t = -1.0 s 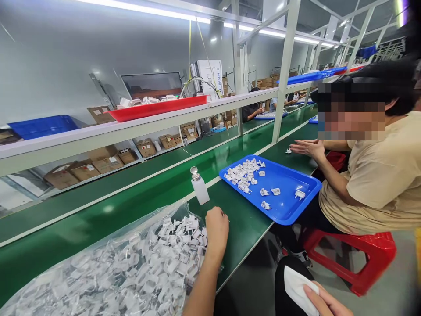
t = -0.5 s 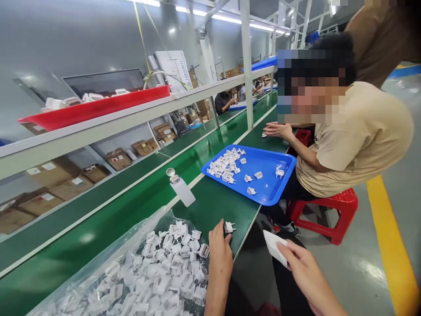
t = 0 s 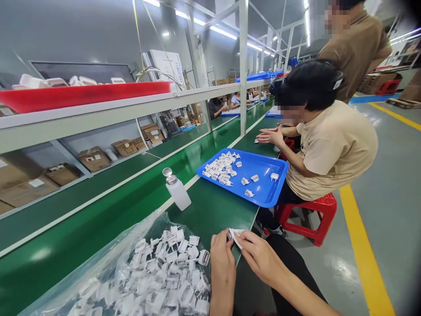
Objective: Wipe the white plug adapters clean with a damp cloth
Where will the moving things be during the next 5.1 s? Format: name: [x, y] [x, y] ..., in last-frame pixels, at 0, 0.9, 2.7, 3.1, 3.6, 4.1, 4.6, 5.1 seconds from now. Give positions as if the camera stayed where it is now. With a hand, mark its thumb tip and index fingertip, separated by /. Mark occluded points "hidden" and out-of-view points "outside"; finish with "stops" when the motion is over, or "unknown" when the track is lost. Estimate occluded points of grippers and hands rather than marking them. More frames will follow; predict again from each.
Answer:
white wiping cloth: [237, 236] [266, 240] [271, 257] [267, 263] [372, 299] [324, 306] [302, 254] [298, 261]
white plug adapter: [230, 235] [234, 234] [251, 243] [240, 254] outside [297, 305] [294, 291] [286, 281]
left hand: [225, 239]/[231, 230] [227, 242]/[227, 226] [246, 248]/[246, 236] [230, 256]/[237, 246] outside/[313, 268] [297, 297]/[280, 271] [298, 289]/[283, 269] [288, 284]/[277, 259]
right hand: [241, 246]/[229, 239] [269, 237]/[268, 253] [267, 266]/[256, 252] [275, 270]/[261, 256] [372, 311]/[358, 290] [328, 314]/outside [311, 268]/[289, 250] [299, 274]/[280, 257]

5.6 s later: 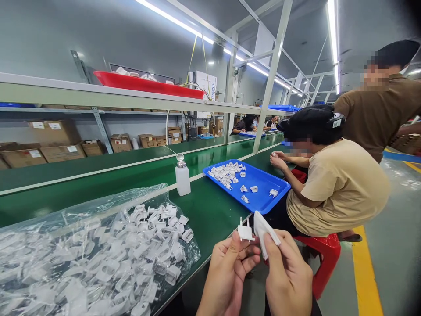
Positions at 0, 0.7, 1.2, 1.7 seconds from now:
white wiping cloth: [264, 233] [283, 233] [315, 243] [279, 234]
white plug adapter: [245, 232] [245, 217] [258, 194] [258, 194]
left hand: [244, 236]/[255, 237] [251, 218]/[244, 215] [250, 205]/[242, 189] unknown
right hand: [265, 240]/[258, 233] [292, 234]/[285, 231] [327, 245]/[319, 240] [283, 236]/[279, 229]

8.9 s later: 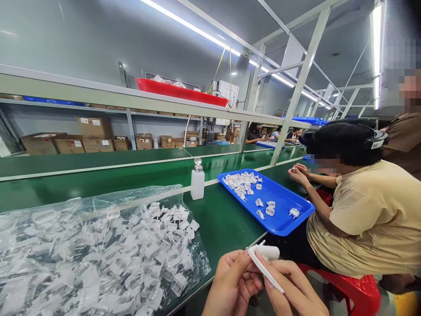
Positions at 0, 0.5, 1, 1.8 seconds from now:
white plug adapter: [253, 253] [259, 252] [234, 230] [235, 226]
left hand: [253, 250]/[265, 259] [259, 252]/[257, 265] [233, 235]/[241, 240] [231, 231]/[240, 226]

